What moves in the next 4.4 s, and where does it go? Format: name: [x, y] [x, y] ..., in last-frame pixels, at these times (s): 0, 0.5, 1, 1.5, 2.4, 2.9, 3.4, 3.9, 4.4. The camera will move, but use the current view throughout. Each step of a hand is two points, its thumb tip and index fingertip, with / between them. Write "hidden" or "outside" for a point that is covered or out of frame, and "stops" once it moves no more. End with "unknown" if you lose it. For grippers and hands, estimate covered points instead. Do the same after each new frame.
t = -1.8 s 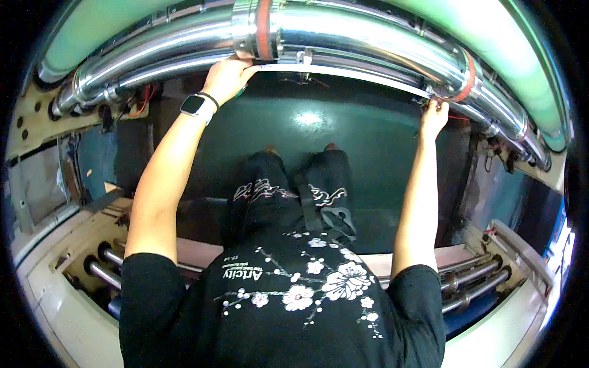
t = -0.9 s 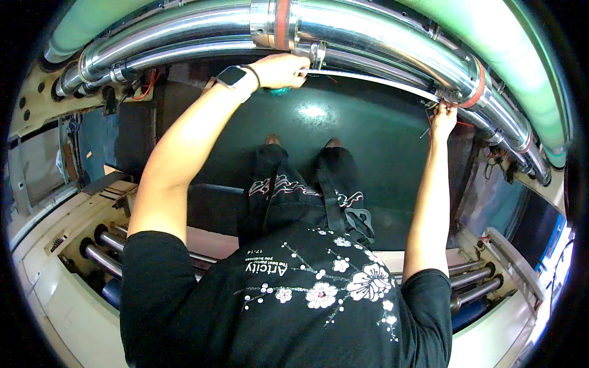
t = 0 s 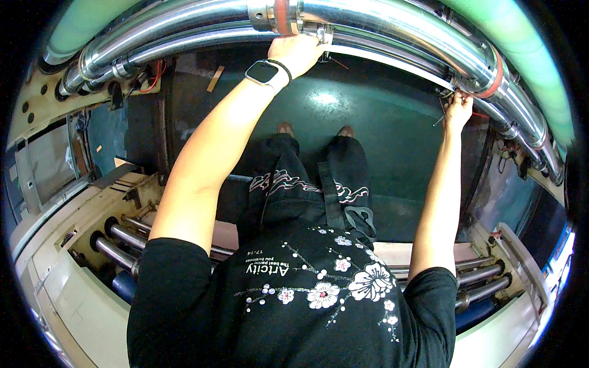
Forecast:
green tape measure: [284, 79] [283, 81] [281, 79] [299, 74] [308, 73] [313, 73] [314, 73] hidden hidden
silver hex key: [439, 121] [438, 120] [437, 120] [436, 121] hidden hidden [351, 118] [307, 93] hidden
left hand: [328, 46]/[315, 46] [319, 78]/[305, 64] [308, 77]/[310, 62] [332, 58]/[320, 56] [327, 45]/[315, 50] stops
right hand: [457, 89]/[458, 89] [456, 89]/[457, 90] [456, 89]/[457, 88] [456, 91]/[457, 90] [458, 90]/[459, 93] [425, 101]/[423, 103] [365, 79]/[356, 83] [336, 50]/[315, 53] [330, 48]/[310, 40]

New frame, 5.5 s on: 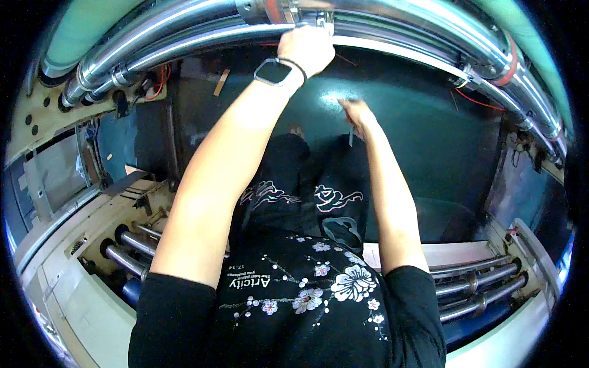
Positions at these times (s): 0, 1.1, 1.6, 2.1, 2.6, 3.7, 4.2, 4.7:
green tape measure: hidden [226, 203] [223, 199] [222, 193] [218, 195] [220, 203] [218, 196] [214, 196]
silver hex key: [352, 134] [323, 59] [321, 56] [328, 55] [330, 54] [288, 59] [277, 66] [319, 65]
small steel blade collar: [319, 21] [314, 37] stops
left hand: [329, 45]/[320, 46] [231, 193]/[224, 179] [229, 186]/[218, 169] [227, 180]/[219, 166] [225, 183]/[220, 170] [225, 192]/[221, 181] [224, 183]/[219, 170] [222, 184]/[217, 171]
right hand: [338, 98]/[342, 106] [321, 65]/[341, 69] [323, 61]/[347, 55] [333, 58]/[345, 55] [336, 55]/[347, 54] [297, 55]/[282, 54] [282, 62]/[272, 63] [322, 72]/[331, 74]

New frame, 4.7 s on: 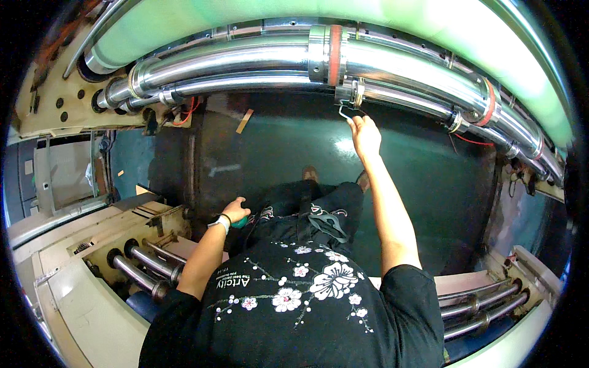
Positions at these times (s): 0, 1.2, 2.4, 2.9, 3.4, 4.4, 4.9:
silver hex key: [347, 116] [347, 111] [329, 98] [311, 93] [308, 93] [357, 81] [358, 77]
large steel collar with red band: [329, 55] [329, 55] [330, 56] [332, 54] [332, 55] [357, 54] [357, 57]
left hand: [249, 211]/[243, 199] [252, 204]/[247, 193] [310, 79]/[315, 26] [309, 76]/[316, 27] [310, 80]/[315, 27] [334, 77]/[338, 28] [338, 83]/[339, 31]
right hand: [350, 121]/[355, 123] [350, 114]/[360, 116] [333, 107]/[334, 117] [309, 93]/[302, 104] [312, 92]/[300, 101] [362, 83]/[374, 96] [363, 78]/[375, 88]

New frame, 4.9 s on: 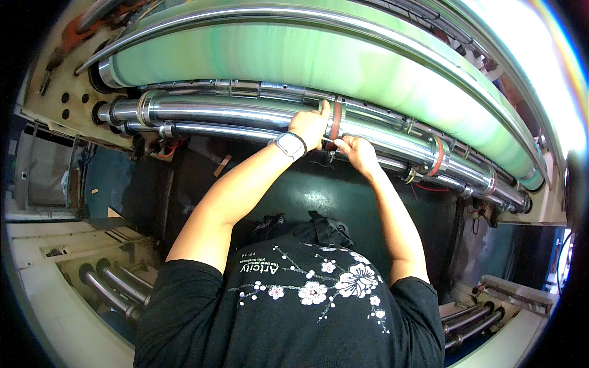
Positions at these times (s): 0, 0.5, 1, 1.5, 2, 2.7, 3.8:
silver hex key: [332, 141] [334, 142] [337, 140] [336, 146] [335, 146] hidden [307, 150]
left hand: [316, 145]/[323, 102] [319, 144]/[327, 103] [322, 145]/[330, 104] [323, 148]/[330, 106] [322, 147]/[330, 106] [320, 145]/[330, 105] [240, 194]/[226, 171]

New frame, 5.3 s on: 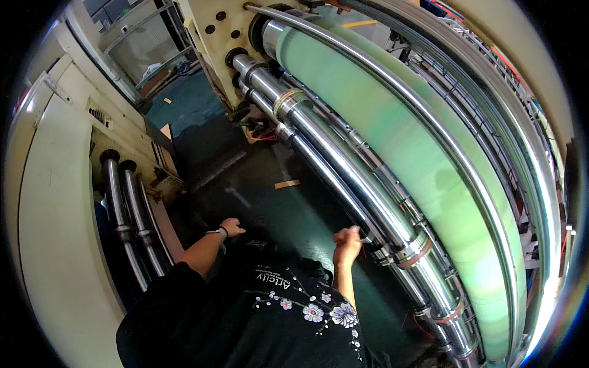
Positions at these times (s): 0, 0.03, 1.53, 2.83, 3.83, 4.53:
green tape measure: hidden hidden [284, 156] [262, 154] hidden hidden
left hand: [245, 232]/[238, 226] [246, 229]/[240, 222] [294, 140]/[295, 143] [276, 140]/[278, 143] [285, 121]/[296, 101] [281, 119]/[298, 96]
right hand: [358, 227]/[349, 239] [341, 222]/[337, 235] [303, 152]/[306, 155] [298, 152]/[300, 160] [294, 165]/[294, 167] [286, 135]/[289, 133]

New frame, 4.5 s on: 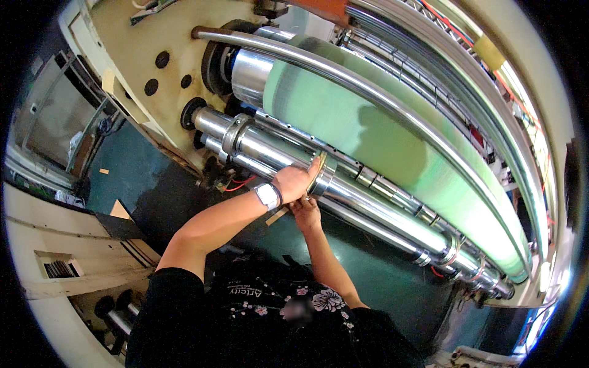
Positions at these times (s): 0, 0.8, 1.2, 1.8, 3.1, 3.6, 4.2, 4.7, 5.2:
green tape measure: hidden [355, 198] [282, 182] hidden hidden hidden hidden hidden hidden
silver hex key: hidden [352, 230] [356, 233] [354, 230] [292, 212] [295, 212] [287, 207] [288, 203] [302, 212]
large steel collar with yellow band: [320, 174] [377, 206] stops
left hand: [303, 189]/[316, 156] [380, 203]/[374, 188] [309, 174]/[305, 152] [294, 175]/[294, 147] [292, 173]/[293, 146] [292, 170]/[293, 144] [293, 168]/[297, 146] [294, 179]/[298, 155] [299, 202]/[297, 195]
right hand: [303, 196]/[305, 192] [370, 225]/[364, 226] [372, 229]/[366, 227] [374, 230]/[367, 227] [302, 210]/[295, 208] [300, 208]/[298, 208] [295, 207]/[297, 206] [304, 207]/[302, 210] [303, 210]/[303, 211]

